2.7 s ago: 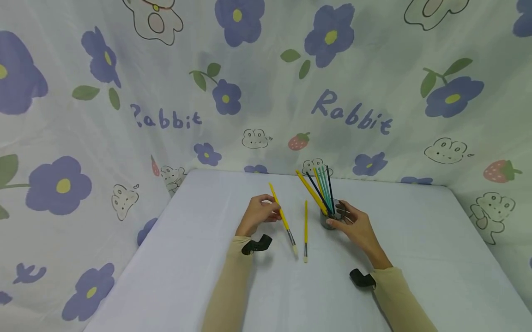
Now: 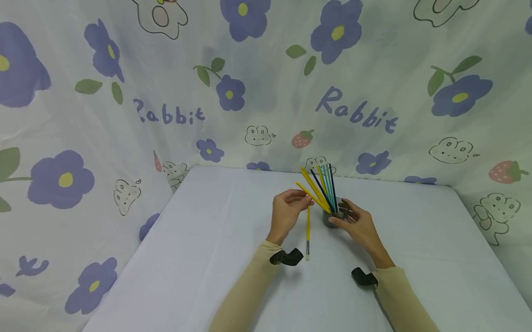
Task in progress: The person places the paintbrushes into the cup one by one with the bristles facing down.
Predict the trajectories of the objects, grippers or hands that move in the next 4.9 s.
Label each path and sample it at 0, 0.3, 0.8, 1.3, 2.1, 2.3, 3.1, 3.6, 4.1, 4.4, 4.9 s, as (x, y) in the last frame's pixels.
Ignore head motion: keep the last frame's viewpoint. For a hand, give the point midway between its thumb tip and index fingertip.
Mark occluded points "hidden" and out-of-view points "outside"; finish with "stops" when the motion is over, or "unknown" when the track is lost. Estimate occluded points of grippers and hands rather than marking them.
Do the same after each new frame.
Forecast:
yellow paintbrush: (308, 229) (308, 229) (308, 229) (308, 229) (309, 229) (309, 229) (293, 229) (281, 218) (279, 209) (278, 203) (285, 198)
left hand: (301, 196) (293, 196) (287, 201) (296, 211) (301, 221) (299, 222) (287, 226) (272, 210) (266, 201) (267, 198) (271, 195)

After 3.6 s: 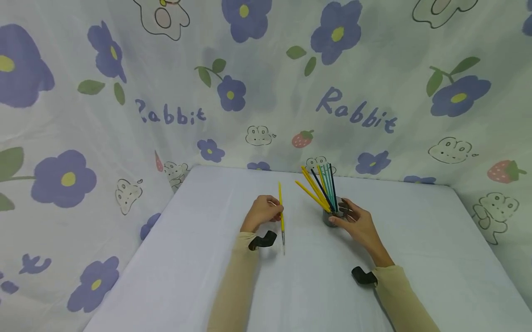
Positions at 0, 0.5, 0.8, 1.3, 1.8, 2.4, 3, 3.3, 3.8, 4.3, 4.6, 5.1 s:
yellow paintbrush: (282, 218) (279, 208) (279, 202) (285, 198) (292, 196) (298, 193) (307, 196) (310, 196) (313, 197) stops
left hand: (273, 209) (267, 201) (268, 197) (272, 195) (278, 194) (286, 191) (296, 192) (298, 193) (306, 196) (310, 195) (313, 196) (314, 198)

